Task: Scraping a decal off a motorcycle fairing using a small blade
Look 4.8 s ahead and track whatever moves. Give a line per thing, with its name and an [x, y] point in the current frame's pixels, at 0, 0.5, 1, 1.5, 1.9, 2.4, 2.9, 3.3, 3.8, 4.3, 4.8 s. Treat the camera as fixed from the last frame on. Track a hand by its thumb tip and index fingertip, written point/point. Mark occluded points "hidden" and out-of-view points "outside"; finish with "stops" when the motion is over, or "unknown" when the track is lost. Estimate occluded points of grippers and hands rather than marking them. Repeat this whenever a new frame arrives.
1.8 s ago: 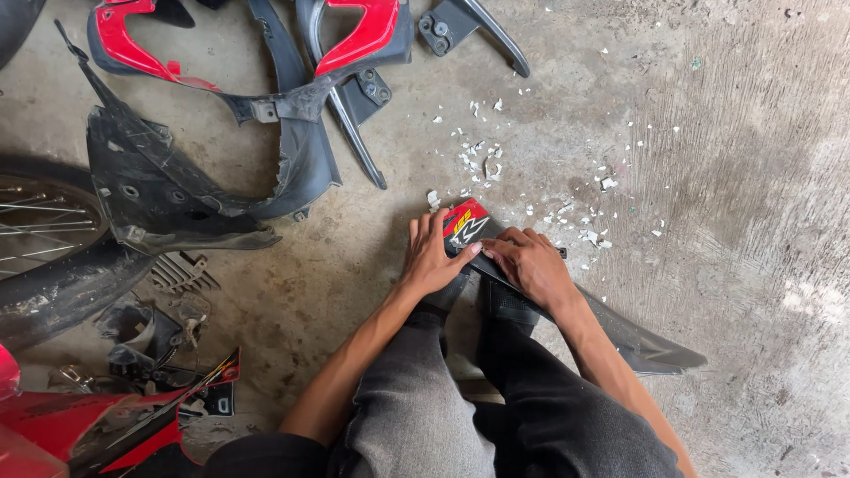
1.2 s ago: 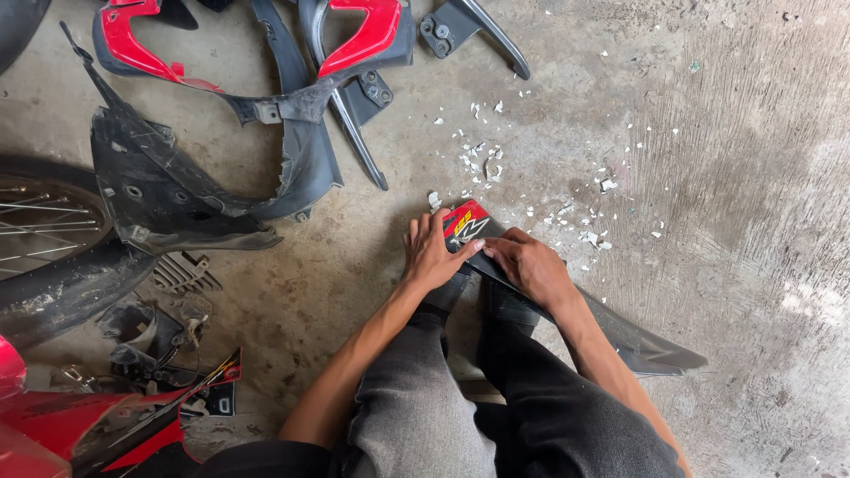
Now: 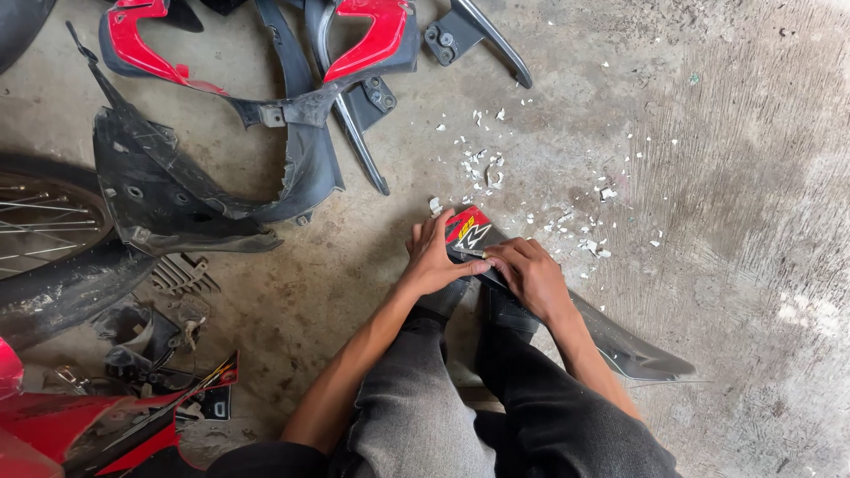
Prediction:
small blade with yellowish handle: [481, 255] [483, 257] [492, 259] [503, 266] [498, 270] stops

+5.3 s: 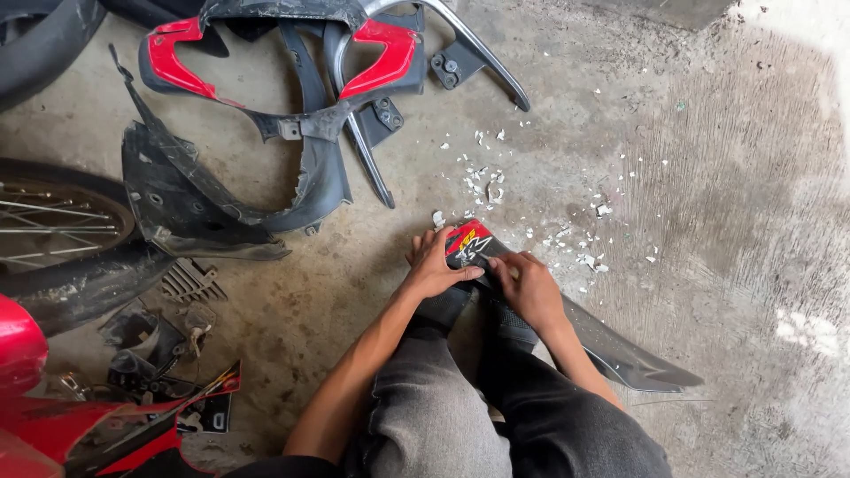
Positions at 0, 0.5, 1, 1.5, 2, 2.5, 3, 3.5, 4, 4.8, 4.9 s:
long dark grey fairing panel with red decal: [575, 319] [568, 317] [566, 320] [569, 318] [572, 314] [574, 317] [552, 308] [575, 315] stops
small blade with yellowish handle: [494, 263] [505, 268] [506, 266] [506, 269] [504, 271] [493, 266] [509, 244] stops
left hand: [483, 272]/[453, 228] [484, 269]/[451, 228] [483, 267]/[451, 230] [483, 266]/[450, 230] [483, 266]/[450, 229] [481, 270]/[452, 228] [474, 254]/[472, 253] [449, 253]/[458, 247] [449, 253]/[459, 248] [452, 241]/[454, 241] [455, 242]/[455, 241]
right hand: [495, 263]/[496, 265] [495, 272]/[491, 268] [494, 268]/[489, 268] [493, 272]/[489, 268] [491, 272]/[488, 270] [496, 265]/[496, 271] [521, 251]/[515, 259] [523, 247]/[518, 260] stops

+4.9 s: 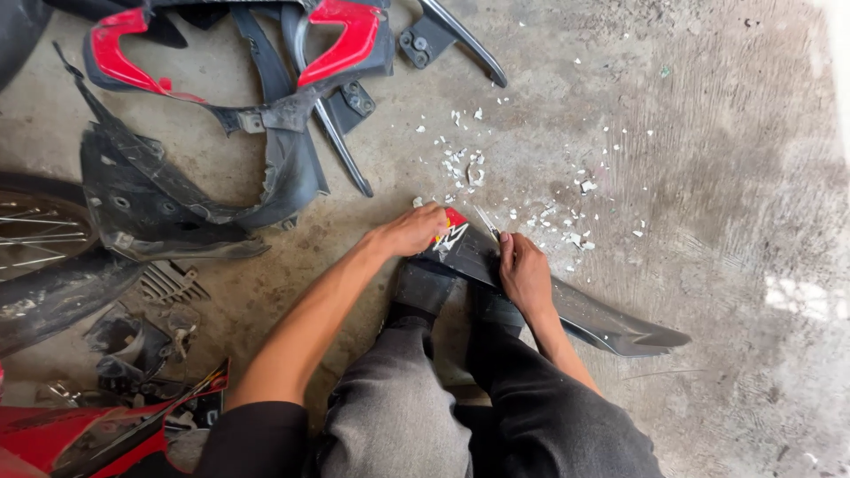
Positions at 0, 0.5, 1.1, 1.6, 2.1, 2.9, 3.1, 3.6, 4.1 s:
long dark grey fairing panel with red decal: [562, 300] [561, 297] [561, 296] [543, 286] [539, 292] [561, 297] stops
small blade with yellowish handle: [494, 230] [493, 229] [491, 229] [494, 229] [494, 242] [464, 258] [466, 258] [469, 256] [478, 259]
left hand: [438, 230]/[437, 229] [453, 247]/[445, 245] [443, 219]/[441, 220] [428, 224]/[430, 212] [462, 275]/[431, 225] [462, 260]/[429, 222] stops
right hand: [505, 235]/[503, 250] [504, 234]/[502, 249] [503, 235]/[502, 252] [499, 241]/[501, 247] [491, 252]/[492, 240] [468, 263]/[462, 259] stops

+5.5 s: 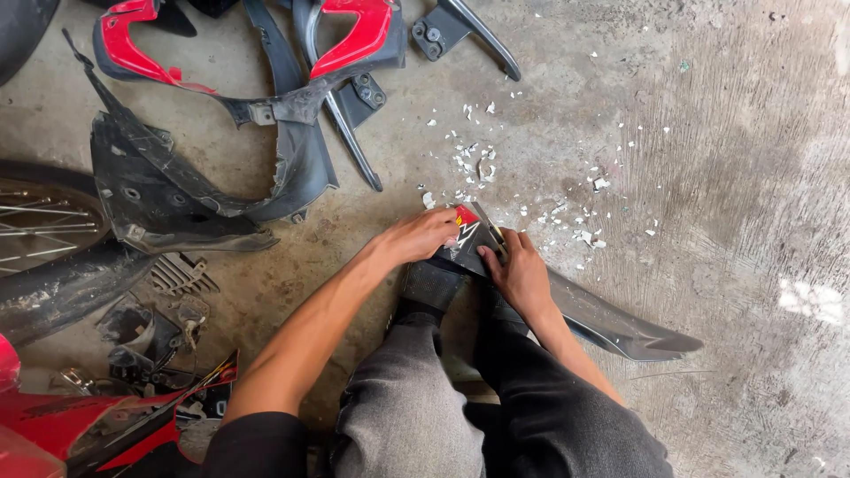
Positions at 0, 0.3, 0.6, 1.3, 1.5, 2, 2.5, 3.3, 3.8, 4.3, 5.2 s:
small blade with yellowish handle: [493, 230] [494, 230] [494, 232] [496, 233] [494, 232] [498, 231] [491, 240] [490, 258] [491, 255] stops
left hand: [451, 238]/[446, 239] [445, 238]/[444, 234] [452, 235]/[445, 234] [449, 244]/[453, 243] [447, 241]/[446, 243] [471, 264]/[457, 233] [441, 234]/[449, 220] [473, 259]/[446, 210] stops
right hand: [482, 249]/[498, 233] [481, 250]/[499, 234] [481, 251]/[499, 235] [481, 252]/[500, 236] [480, 251]/[498, 236] [488, 249]/[499, 238] [501, 249]/[496, 240] [489, 261]/[482, 256] stops

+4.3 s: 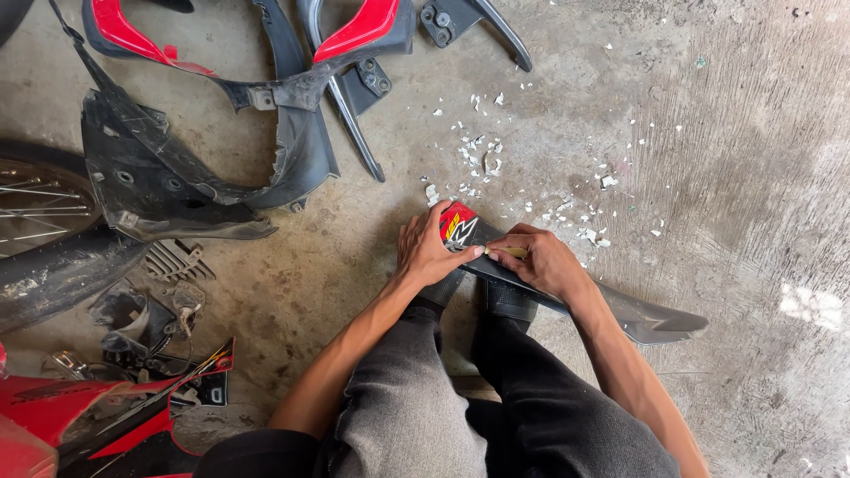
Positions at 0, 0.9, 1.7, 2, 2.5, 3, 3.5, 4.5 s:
long dark grey fairing panel with red decal: [566, 289] [563, 290] [574, 296] [571, 293] [574, 293] [575, 293] [567, 289] [554, 310]
small blade with yellowish handle: [502, 251] [501, 249] [512, 226] [512, 219] [512, 221] [511, 219] [517, 217] [540, 240]
left hand: [480, 252]/[450, 202] [481, 250]/[450, 201] [465, 253]/[464, 239] [460, 241]/[464, 243] [461, 240]/[456, 235] [462, 213]/[454, 219] [441, 217]/[434, 222] [453, 231]/[436, 197]
right hand: [495, 256]/[487, 250] [494, 255]/[487, 248] [490, 250]/[518, 223] [487, 247]/[521, 220] [486, 248]/[520, 221] [486, 247]/[520, 220] [491, 245]/[524, 220] [506, 250]/[533, 251]

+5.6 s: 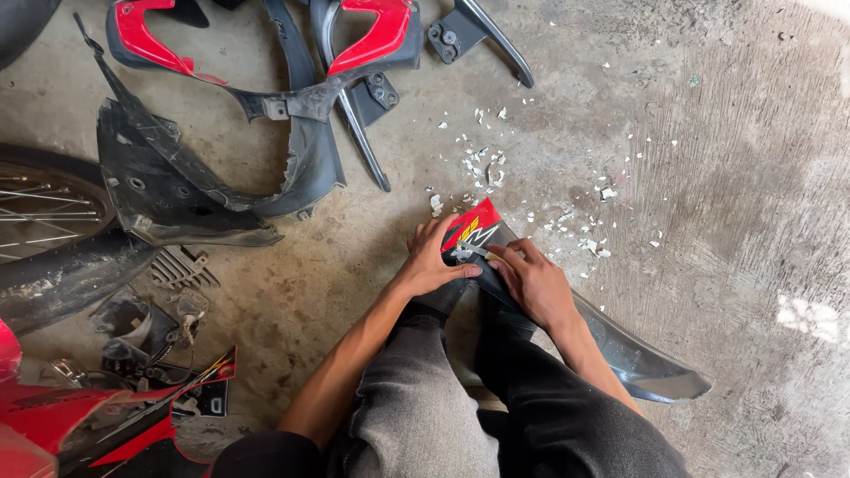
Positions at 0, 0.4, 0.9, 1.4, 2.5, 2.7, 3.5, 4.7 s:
small blade with yellowish handle: [486, 254] [483, 259] [484, 262] [486, 264] [480, 256] [482, 257] [488, 256] [501, 274]

